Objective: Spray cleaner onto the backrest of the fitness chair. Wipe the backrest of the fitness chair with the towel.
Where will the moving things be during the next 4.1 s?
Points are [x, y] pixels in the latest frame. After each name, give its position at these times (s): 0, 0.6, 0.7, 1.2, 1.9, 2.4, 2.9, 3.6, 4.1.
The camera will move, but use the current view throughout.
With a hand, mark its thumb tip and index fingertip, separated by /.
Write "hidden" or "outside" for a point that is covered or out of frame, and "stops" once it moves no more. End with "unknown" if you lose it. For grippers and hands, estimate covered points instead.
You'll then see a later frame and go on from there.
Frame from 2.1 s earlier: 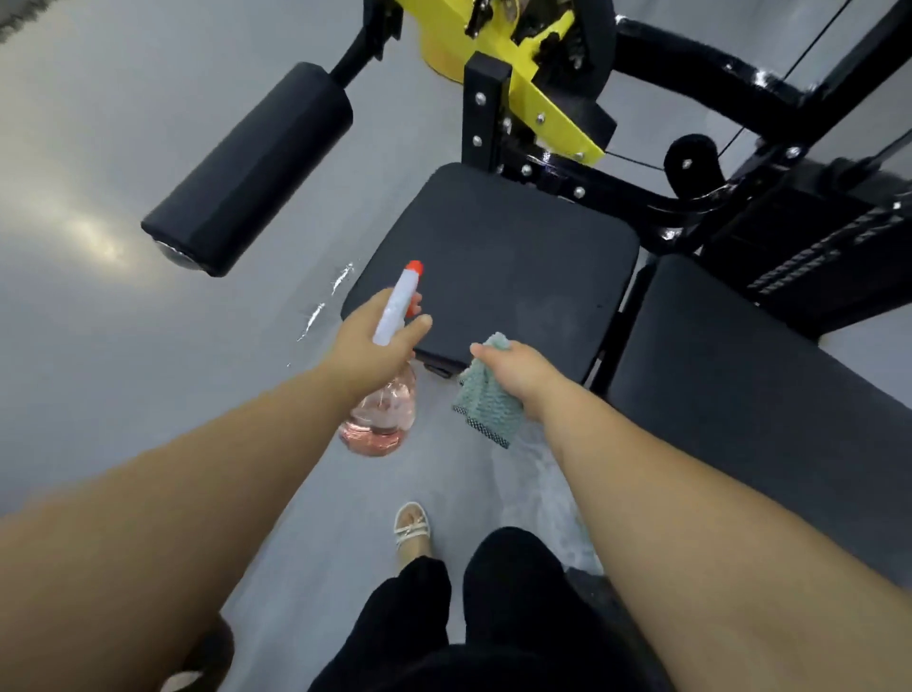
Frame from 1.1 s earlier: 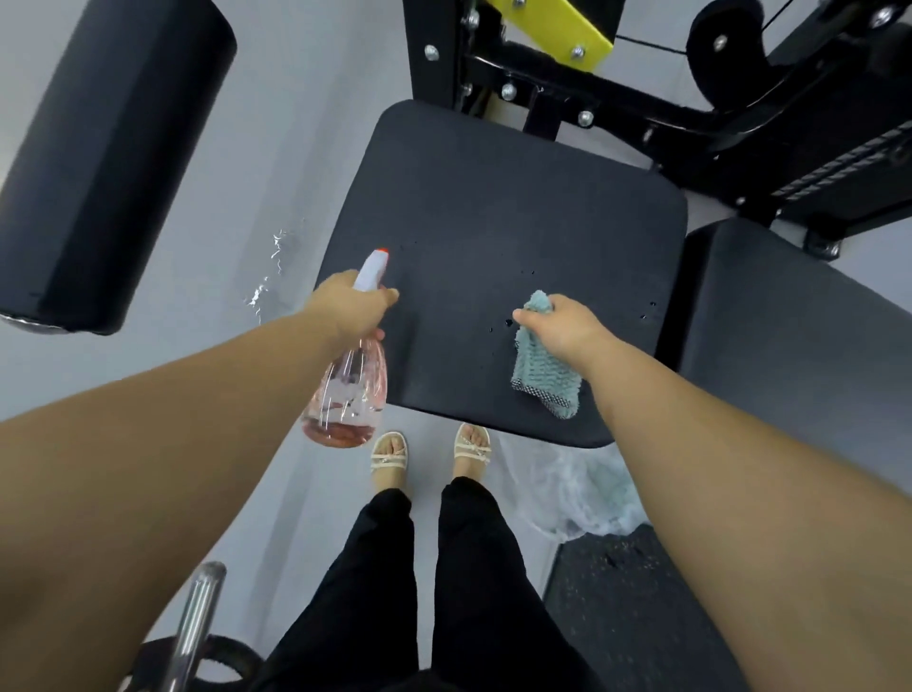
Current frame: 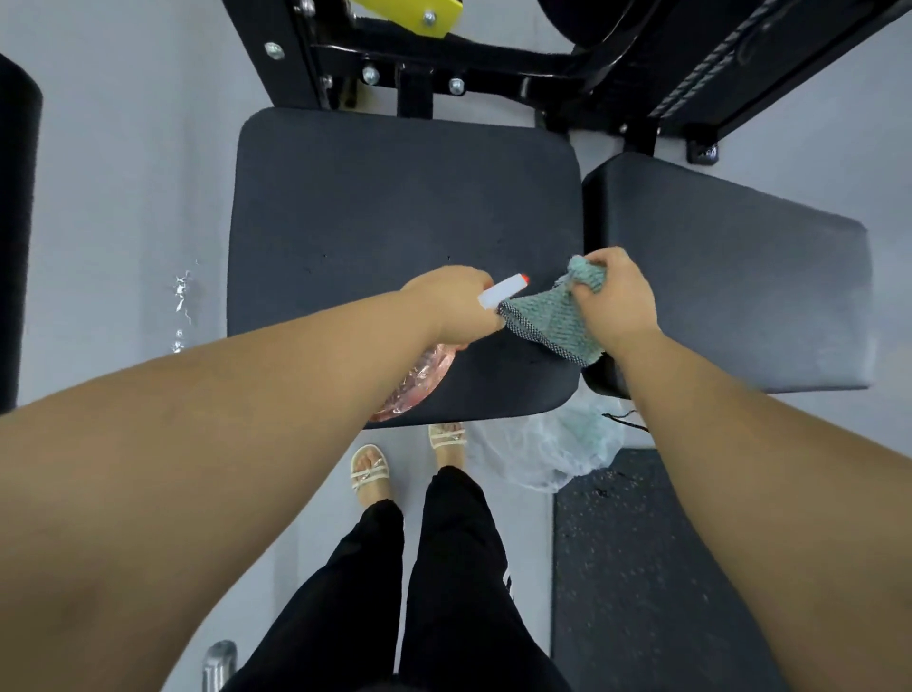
clear spray bottle with pink liquid: [439, 351] [309, 464] [274, 484] [243, 476] [270, 346] [341, 303] [407, 123] [401, 24] [426, 48]
teal knitted towel: [559, 317] [531, 339] [523, 341] [471, 370] [460, 316] [491, 303] [487, 296] stops
left hand: [496, 313]/[481, 315] [375, 419]/[356, 420] [338, 430]/[324, 434] [272, 384]/[264, 387] [298, 252]/[290, 254] [393, 230]/[373, 241] [448, 71]/[381, 19] [371, 216]/[295, 185] [362, 216]/[293, 179]
right hand: [578, 280]/[583, 260] [544, 328]/[550, 303] [524, 333]/[530, 307] [444, 343]/[456, 325] [440, 274]/[450, 255] [436, 273]/[434, 225] [375, 167]/[382, 128] [373, 55]/[400, 15] [389, 80]/[438, 35]

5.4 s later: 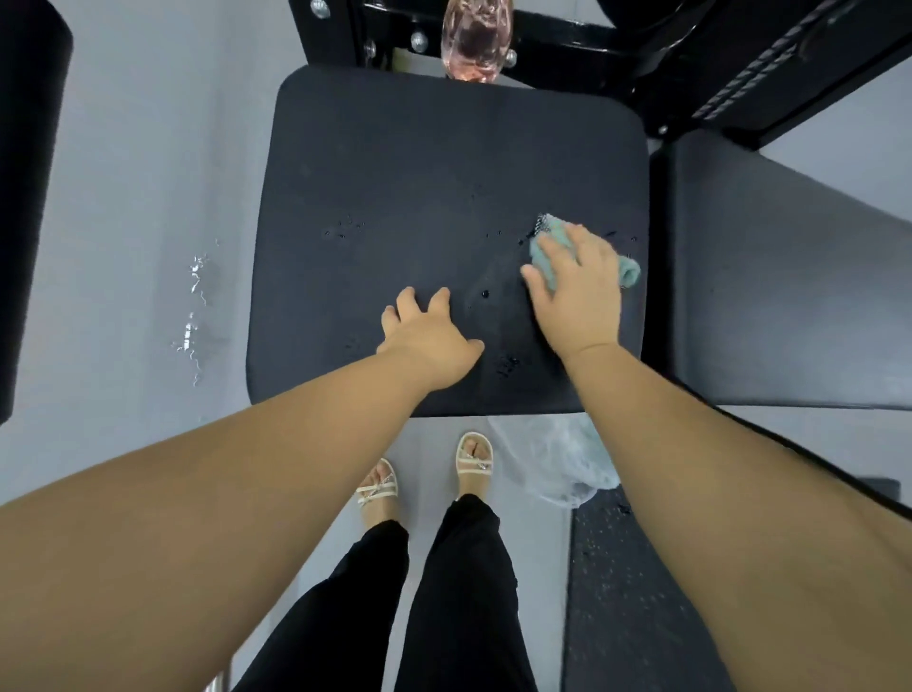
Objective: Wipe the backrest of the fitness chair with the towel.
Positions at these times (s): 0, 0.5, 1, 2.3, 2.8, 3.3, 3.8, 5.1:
teal knitted towel: [564, 253] [577, 233] [542, 232] [514, 336] [515, 353] [538, 299] [470, 283] [372, 270]
left hand: [476, 336]/[438, 283] [532, 336]/[467, 241] [523, 348]/[460, 252] [474, 329]/[456, 278] [428, 372]/[442, 331] [380, 372]/[362, 316] [384, 375]/[349, 317] [310, 361]/[305, 326]
right hand: [537, 264]/[545, 241] [547, 261]/[535, 242] [508, 260]/[488, 261] [517, 343]/[497, 340] [521, 367]/[500, 357] [549, 313]/[544, 289] [488, 305]/[473, 282] [389, 294]/[375, 277]

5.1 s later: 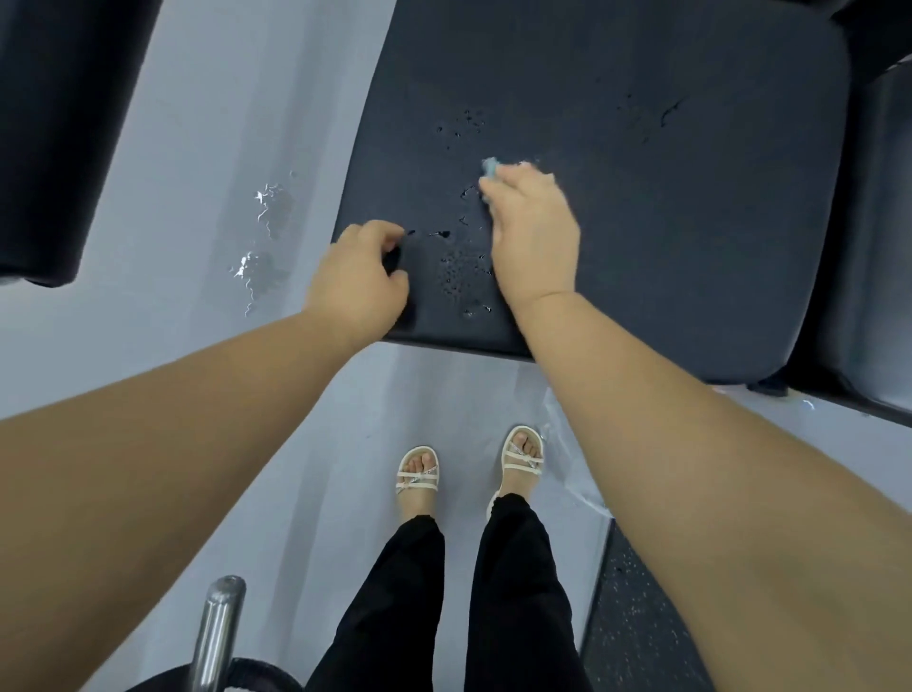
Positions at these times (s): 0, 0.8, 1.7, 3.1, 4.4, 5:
teal knitted towel: [492, 171] [487, 172] [442, 130] [464, 15] outside [360, 32]
left hand: [400, 269]/[399, 231] [355, 310]/[335, 275] [347, 310]/[332, 282] [410, 221]/[346, 186] [422, 120]/[379, 105] [421, 119]/[378, 103]
right hand: [500, 209]/[486, 188] [511, 195]/[492, 171] [464, 146]/[446, 124] [484, 26]/[467, 28] outside [385, 24]/[355, 24]

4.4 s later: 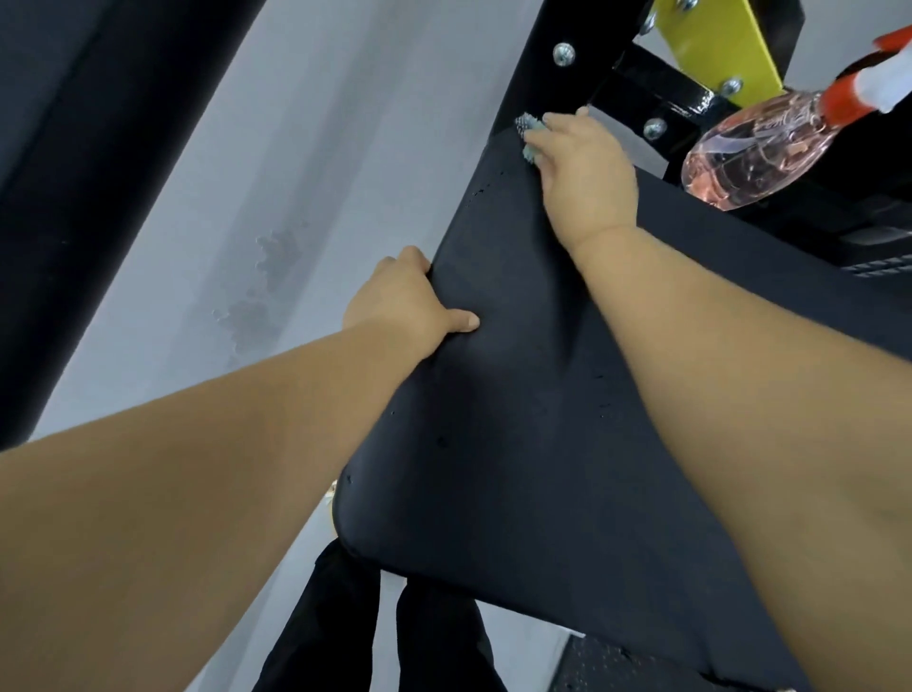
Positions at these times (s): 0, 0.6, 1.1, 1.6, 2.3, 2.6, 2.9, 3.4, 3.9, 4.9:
teal knitted towel: [530, 137] [426, 199] [501, 208] [680, 224] [595, 339] [742, 296] [805, 322] [855, 276] [785, 225] [614, 233]
left hand: [479, 319]/[432, 280] [478, 318]/[431, 277] [473, 313]/[434, 260] [558, 359]/[524, 269] [570, 349]/[565, 290] [620, 384]/[615, 325] [666, 375]/[657, 300] [660, 398]/[639, 310] [658, 402]/[620, 304] [655, 385]/[614, 304]
right hand: [559, 142]/[543, 131] [456, 201]/[421, 187] [525, 231]/[503, 213] [694, 249]/[683, 217] [621, 375]/[592, 357] [733, 339]/[716, 306] [817, 348]/[795, 325] [864, 294]/[853, 273] [777, 267]/[765, 233] [634, 259]/[607, 226]

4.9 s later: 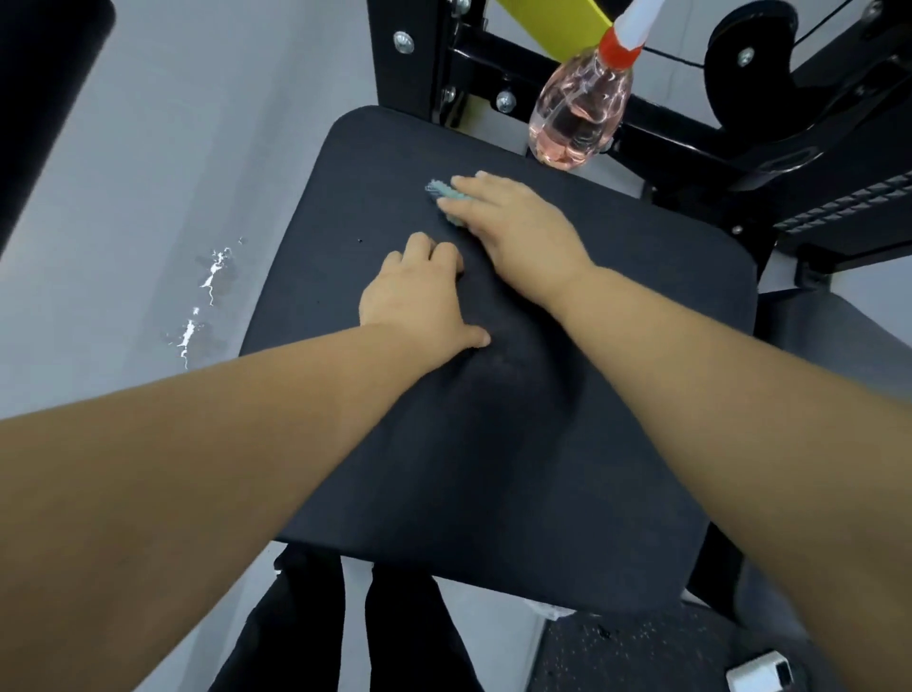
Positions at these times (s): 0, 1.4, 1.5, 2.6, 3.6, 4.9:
teal knitted towel: [447, 197] [284, 187] [316, 178] [288, 184] [301, 184] [278, 261]
left hand: [493, 333]/[454, 263] [224, 246]/[237, 245] [235, 221]/[249, 228] [243, 152]/[239, 158] [299, 187]/[325, 207] [260, 261]/[282, 287]
right hand: [468, 219]/[443, 192] [306, 205]/[286, 159] [311, 193]/[324, 140] [314, 112]/[312, 107] [363, 149]/[374, 121] [304, 275]/[310, 231]

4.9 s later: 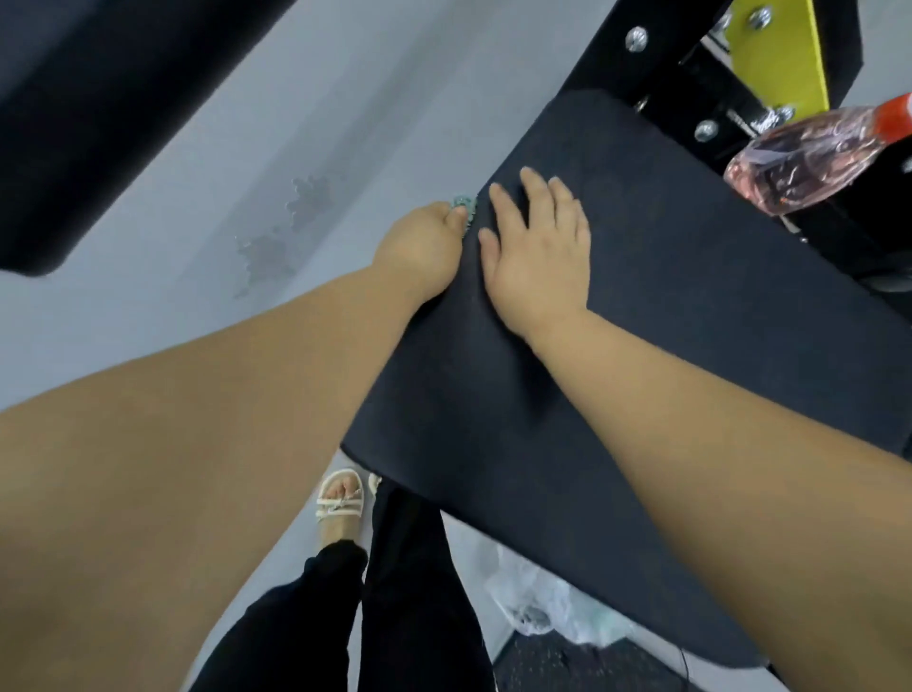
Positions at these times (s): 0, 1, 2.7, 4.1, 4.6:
teal knitted towel: [463, 210] [354, 354] [379, 493] [630, 293] [643, 219]
left hand: [453, 203]/[450, 236] [343, 366]/[346, 347] [422, 460]/[381, 428] [481, 361]/[460, 332] [457, 325]/[449, 291]
right hand: [489, 232]/[504, 190] [444, 329]/[456, 264] [448, 380]/[438, 330] [592, 319]/[574, 277] [635, 224]/[624, 186]

